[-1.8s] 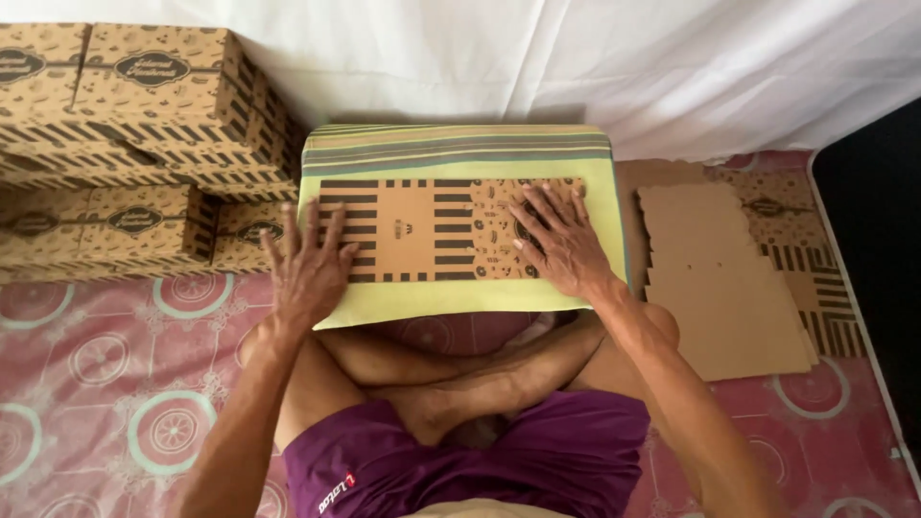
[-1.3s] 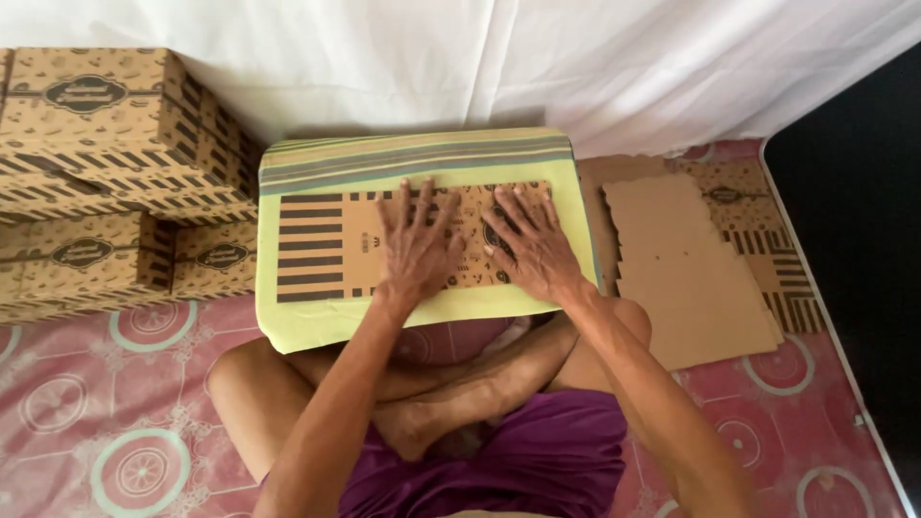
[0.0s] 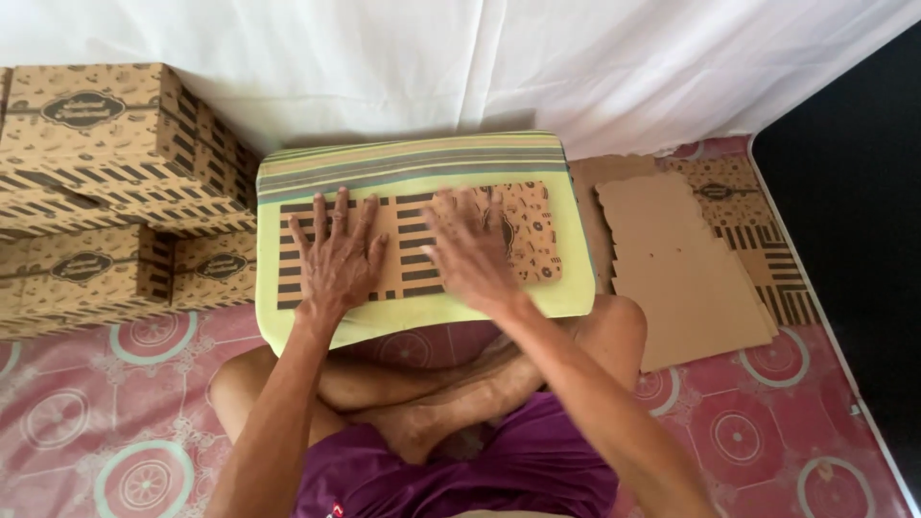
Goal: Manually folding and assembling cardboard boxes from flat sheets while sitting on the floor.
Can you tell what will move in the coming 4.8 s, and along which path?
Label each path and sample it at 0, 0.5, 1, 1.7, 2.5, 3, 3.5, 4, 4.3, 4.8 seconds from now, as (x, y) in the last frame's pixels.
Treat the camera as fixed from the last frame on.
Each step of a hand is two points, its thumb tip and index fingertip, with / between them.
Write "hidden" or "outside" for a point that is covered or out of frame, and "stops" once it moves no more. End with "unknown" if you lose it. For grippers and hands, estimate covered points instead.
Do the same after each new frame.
left hand: (385, 235)/(374, 196) (386, 236)/(376, 196) (387, 234)/(376, 198) (457, 269)/(436, 229) (271, 316)/(235, 299) (436, 227)/(425, 184) (296, 241)/(266, 200) (289, 240)/(256, 210) (407, 224)/(395, 187) (441, 234)/(428, 195)
right hand: (426, 249)/(419, 206) (506, 269)/(504, 228) (533, 251)/(563, 208) (443, 241)/(445, 199) (456, 245)/(459, 206) (464, 241)/(460, 200) (466, 238)/(480, 192) (515, 235)/(532, 207) (513, 210)/(528, 185) (521, 201)/(519, 196)

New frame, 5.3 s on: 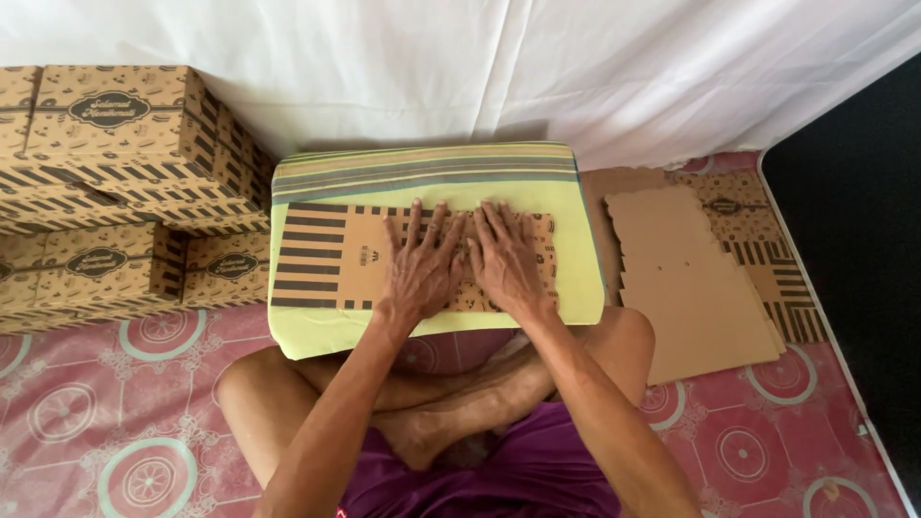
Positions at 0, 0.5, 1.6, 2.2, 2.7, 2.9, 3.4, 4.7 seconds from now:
left hand: (466, 253)/(465, 217) (457, 254)/(466, 214) (458, 251)/(466, 213) (459, 251)/(465, 216) (429, 238)/(433, 200) (370, 229)/(366, 191) (372, 231)/(364, 195) (401, 248)/(384, 209)
right hand: (471, 237)/(473, 213) (523, 244)/(522, 213) (538, 290)/(535, 257) (471, 257)/(476, 217) (507, 252)/(523, 214) (511, 256)/(529, 216) (457, 257)/(451, 216) (465, 256)/(470, 219)

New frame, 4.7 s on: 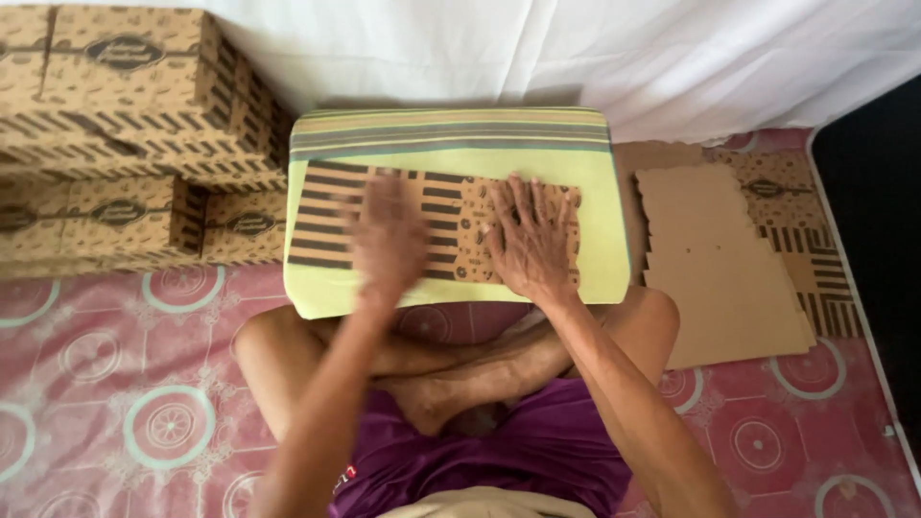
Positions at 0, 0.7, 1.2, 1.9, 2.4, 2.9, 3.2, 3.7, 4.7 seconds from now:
left hand: (417, 219)/(402, 177) (333, 233)/(300, 198) (493, 265)/(479, 219) (316, 256)/(293, 215) (330, 263)/(289, 224) (274, 267)/(269, 221) (333, 274)/(328, 236) (364, 191)/(350, 157) (351, 193)/(329, 160)
right hand: (483, 230)/(490, 191) (499, 229)/(513, 184) (501, 232)/(515, 188) (505, 230)/(514, 187) (400, 253)/(414, 197) (403, 255)/(414, 198) (405, 255)/(415, 199) (401, 254)/(414, 196) (463, 235)/(490, 187)

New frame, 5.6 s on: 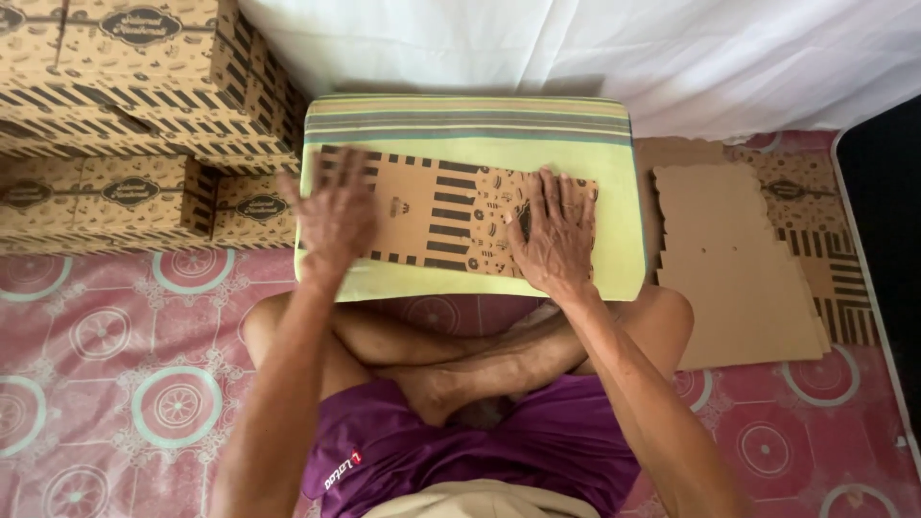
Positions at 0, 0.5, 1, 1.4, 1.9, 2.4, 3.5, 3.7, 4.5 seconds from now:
left hand: (365, 186)/(368, 151) (482, 250)/(456, 203) (346, 243)/(308, 207) (521, 222)/(516, 183) (370, 182)/(366, 139) (519, 211)/(523, 169) (373, 179)/(343, 145) (368, 180)/(344, 146) (365, 183)/(344, 146)
right hand: (508, 215)/(531, 176) (507, 219)/(535, 178) (509, 217)/(536, 176) (524, 216)/(535, 176) (533, 223)/(553, 181) (542, 227)/(555, 182) (500, 164)/(527, 167) (528, 168)/(543, 171) (612, 183)/(621, 177)

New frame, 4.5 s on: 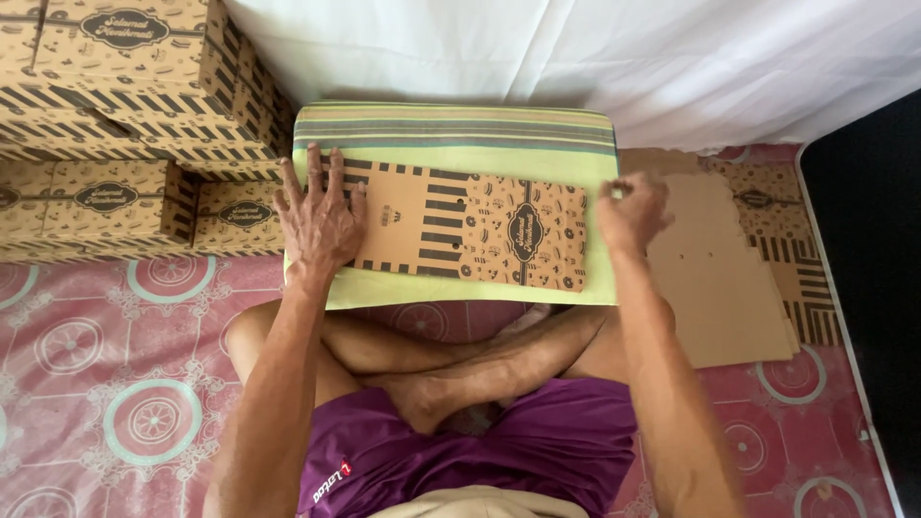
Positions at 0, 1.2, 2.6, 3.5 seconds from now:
right hand: (599, 192)/(607, 186) (535, 237)/(562, 191) (570, 277)/(575, 247) (467, 223)/(481, 181)

